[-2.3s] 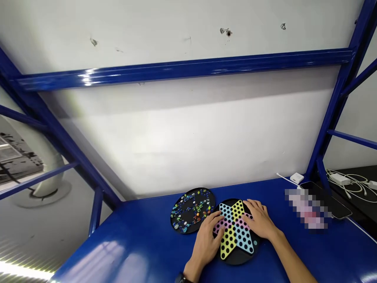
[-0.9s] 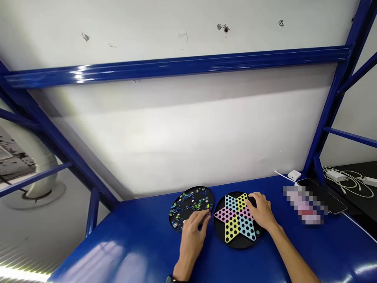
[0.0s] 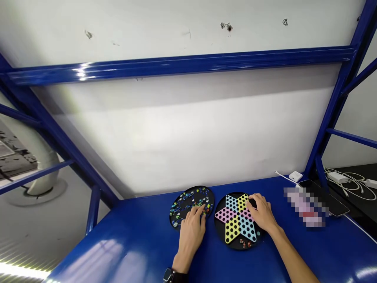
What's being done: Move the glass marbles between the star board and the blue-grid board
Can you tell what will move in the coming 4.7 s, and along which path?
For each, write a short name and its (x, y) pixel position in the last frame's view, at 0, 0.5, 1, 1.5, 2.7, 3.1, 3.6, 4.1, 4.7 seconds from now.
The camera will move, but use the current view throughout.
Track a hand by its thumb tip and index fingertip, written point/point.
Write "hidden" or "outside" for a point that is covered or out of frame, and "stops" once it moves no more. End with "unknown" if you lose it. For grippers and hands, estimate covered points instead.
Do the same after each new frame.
red glass marble: (204, 212) (213, 206) hidden hidden hidden hidden hidden hidden hidden
left hand: (203, 215)/(206, 207) (214, 209)/(216, 207) (224, 228)/(229, 228) (194, 205)/(197, 202) (246, 248)/(254, 246) (241, 242)/(244, 243) (215, 229)/(219, 224) (187, 225)/(188, 225) (210, 212)/(210, 210)
right hand: (248, 201)/(247, 201) (248, 201)/(247, 202) (248, 202)/(247, 202) (248, 201)/(247, 202) (246, 203)/(245, 203) (246, 204)/(245, 205) (246, 204)/(245, 205) (240, 217)/(241, 201) (241, 217)/(241, 202)

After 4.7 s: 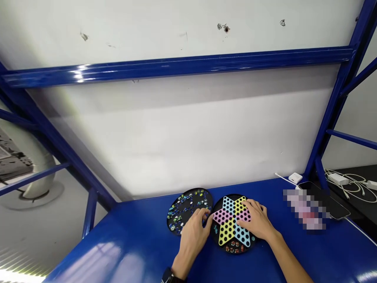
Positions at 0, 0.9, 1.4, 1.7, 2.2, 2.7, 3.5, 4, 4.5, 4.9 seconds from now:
left hand: (209, 214)/(209, 213) (190, 215)/(192, 209) (170, 212)/(173, 205) (174, 208)/(178, 202) (201, 212)/(202, 210) (179, 213)/(181, 211) (184, 196)/(186, 194) (183, 200)/(185, 197) (179, 193)/(180, 192) (194, 190)/(197, 188)

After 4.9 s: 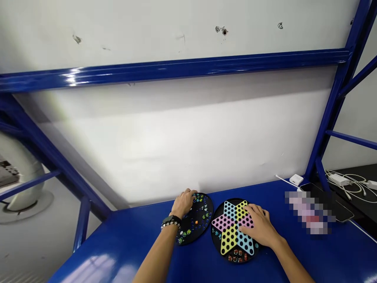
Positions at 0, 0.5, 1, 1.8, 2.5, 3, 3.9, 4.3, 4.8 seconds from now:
left hand: (194, 195)/(196, 193) (197, 197)/(198, 196) (217, 229)/(218, 226) (174, 227)/(176, 221) (177, 210)/(180, 205) (196, 206)/(198, 204) (180, 215)/(181, 209) (182, 221)/(185, 214) (193, 213)/(194, 208)

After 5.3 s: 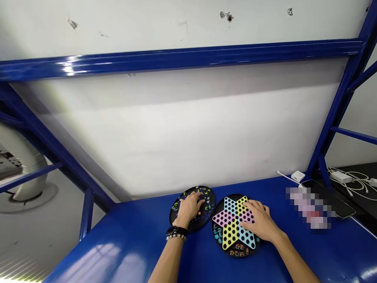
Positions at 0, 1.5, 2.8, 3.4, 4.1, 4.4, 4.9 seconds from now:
left hand: (202, 200)/(204, 195) (188, 207)/(189, 208) (175, 198)/(178, 197) (182, 199)/(184, 193) (189, 197)/(189, 197) (189, 194)/(189, 187) (198, 195)/(200, 191)

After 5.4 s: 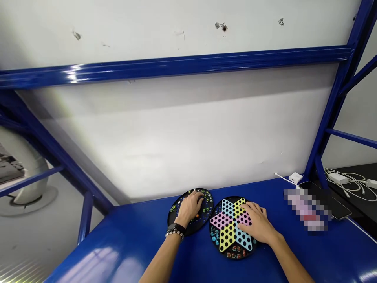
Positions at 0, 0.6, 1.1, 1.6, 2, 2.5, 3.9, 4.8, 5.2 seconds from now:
left hand: (202, 198)/(204, 196) (211, 214)/(214, 216) (200, 206)/(201, 198) (205, 201)/(209, 195) (209, 204)/(215, 201) (210, 206)/(211, 203) (199, 194)/(200, 190) (190, 192)/(191, 193) unknown

